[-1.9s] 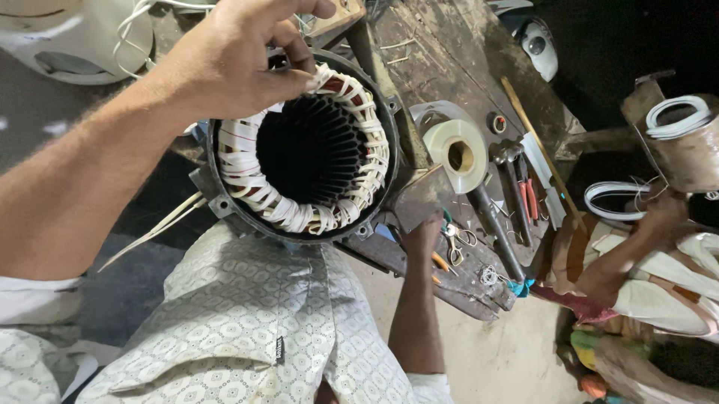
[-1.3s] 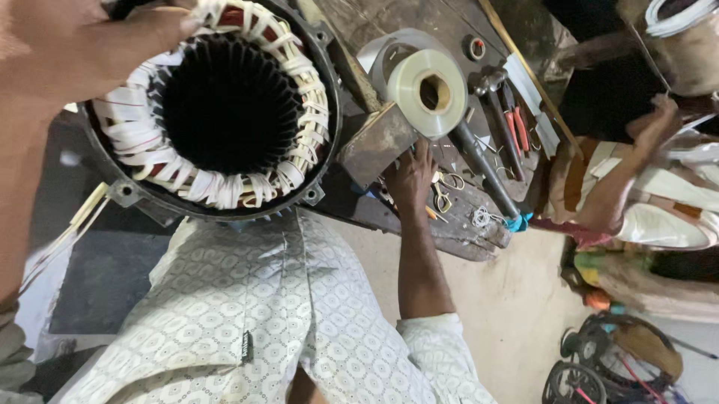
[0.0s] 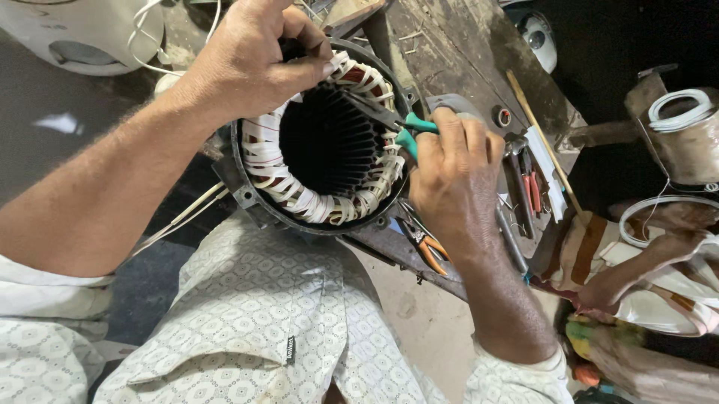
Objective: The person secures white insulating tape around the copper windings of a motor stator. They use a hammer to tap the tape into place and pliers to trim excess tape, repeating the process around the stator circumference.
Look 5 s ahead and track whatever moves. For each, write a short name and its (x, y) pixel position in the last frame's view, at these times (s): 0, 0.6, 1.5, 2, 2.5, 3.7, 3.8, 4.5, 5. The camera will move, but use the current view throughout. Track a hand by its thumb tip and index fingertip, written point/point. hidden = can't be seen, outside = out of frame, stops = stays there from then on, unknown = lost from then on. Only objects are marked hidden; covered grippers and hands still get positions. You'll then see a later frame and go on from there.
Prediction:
green-handled long-nose pliers: (395, 121) (386, 119) (383, 128) (375, 126) (373, 138) (401, 111) (399, 111) (402, 120) (406, 125)
strip of white binding tape: (336, 65) (330, 67) (328, 67) (322, 63) (321, 66) (340, 69) (340, 68) (313, 64) (329, 77)
left hand: (324, 65)/(331, 3) (317, 63)/outside (309, 69)/outside (308, 68)/outside (309, 68)/(311, 1) (309, 94)/(310, 88) (305, 94)/(306, 87) (322, 85)/(321, 42) (316, 75)/(330, 57)
right hand: (428, 155)/(428, 141) (404, 152)/(411, 144) (386, 166)/(403, 155) (392, 160)/(400, 159) (362, 160)/(387, 170) (403, 137)/(418, 130) (403, 135)/(417, 127) (398, 144)/(412, 139) (401, 155)/(419, 140)

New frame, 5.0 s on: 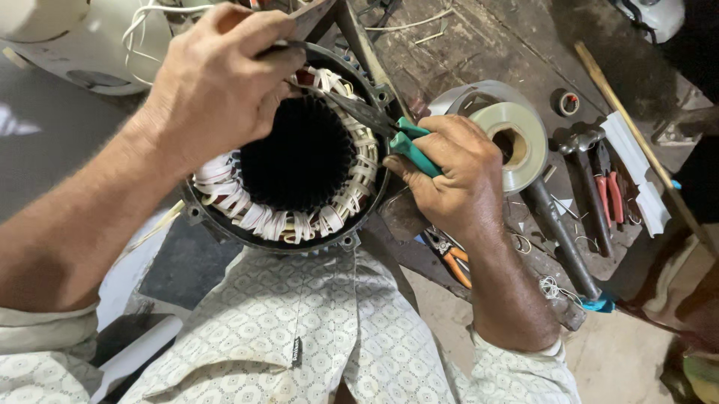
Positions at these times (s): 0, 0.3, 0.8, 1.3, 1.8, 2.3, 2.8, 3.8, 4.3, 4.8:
green-handled long-nose pliers: (391, 129) (391, 124) (380, 109) (381, 111) (429, 82) (369, 109) (376, 107) (475, 88) (424, 141) (410, 135)
strip of white binding tape: (299, 79) (320, 78) (303, 77) (299, 82) (299, 79) (296, 71) (301, 61) (301, 72) (309, 65) (326, 85)
left hand: (285, 78)/(296, 56) (308, 104)/(304, 64) (289, 89)/(284, 83) (279, 98)/(278, 92) (289, 100)/(283, 98) (271, 86)/(263, 96) (283, 82)/(278, 98) (289, 84)/(283, 63) (310, 97)/(282, 108) (331, 129)/(322, 117)
right hand: (387, 165)/(408, 147) (387, 157)/(405, 138) (390, 145)/(402, 126) (387, 142)/(401, 124) (420, 108)/(431, 108) (407, 133)/(408, 131) (409, 148)/(405, 131) (450, 111)/(455, 111) (413, 165)/(433, 153) (400, 159)/(420, 149)

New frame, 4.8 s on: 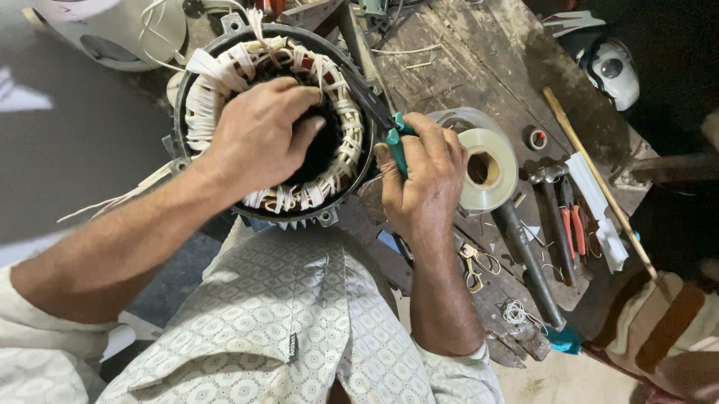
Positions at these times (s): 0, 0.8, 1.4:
strip of white binding tape: (319, 76) (327, 79) (293, 77)
left hand: (319, 117)/(312, 106) (332, 152)/(324, 99) (324, 165)/(305, 132)
right hand: (379, 147)/(398, 142) (427, 160)/(428, 152) (288, 67)/(286, 40)

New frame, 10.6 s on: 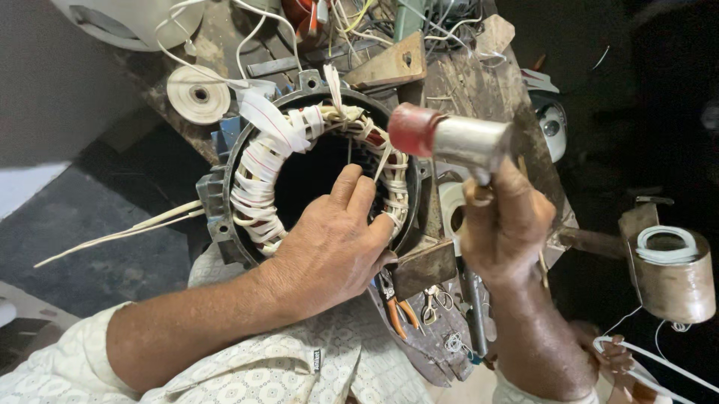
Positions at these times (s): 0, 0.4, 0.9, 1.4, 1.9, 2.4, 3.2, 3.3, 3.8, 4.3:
metal hammer with red plastic face: (477, 163) (419, 129) (513, 66) (452, 116) (410, 122) (451, 88) (498, 222) (485, 201) (389, 253) (404, 208)
strip of white binding tape: (382, 160) (381, 163) (384, 164) (385, 174) (385, 170) (384, 171) (402, 182) (418, 166) hidden hidden
left hand: (385, 259)/(372, 226) (385, 260)/(371, 226) (387, 258)/(377, 227) (399, 263)/(381, 234) (390, 261)/(378, 230) (388, 262)/(377, 230) (385, 206)/(378, 205) (420, 164)/(441, 151) (422, 100)/(453, 71) (429, 99)/(465, 70)
right hand: (471, 171)/(486, 147) (446, 160)/(448, 129) (491, 103)/(476, 79) (438, 152)/(450, 133) (435, 146)/(433, 122) (461, 126)/(460, 104) (476, 205)/(488, 208) (472, 208)/(479, 211) (398, 248)/(437, 225) (415, 195)/(450, 200)

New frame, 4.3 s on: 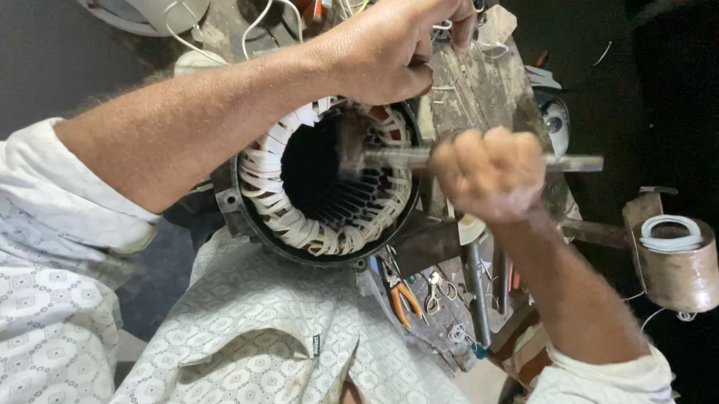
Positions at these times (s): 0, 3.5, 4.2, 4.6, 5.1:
strip of white binding tape: hidden hidden (391, 157) (380, 125) (373, 111)
thin wire lacing needle: hidden hidden hidden (418, 249) (376, 130)
right hand: (412, 158)/(447, 166) (392, 274)/(423, 271) (384, 267)/(417, 270) (445, 250)/(452, 247) (362, 143)/(379, 147)

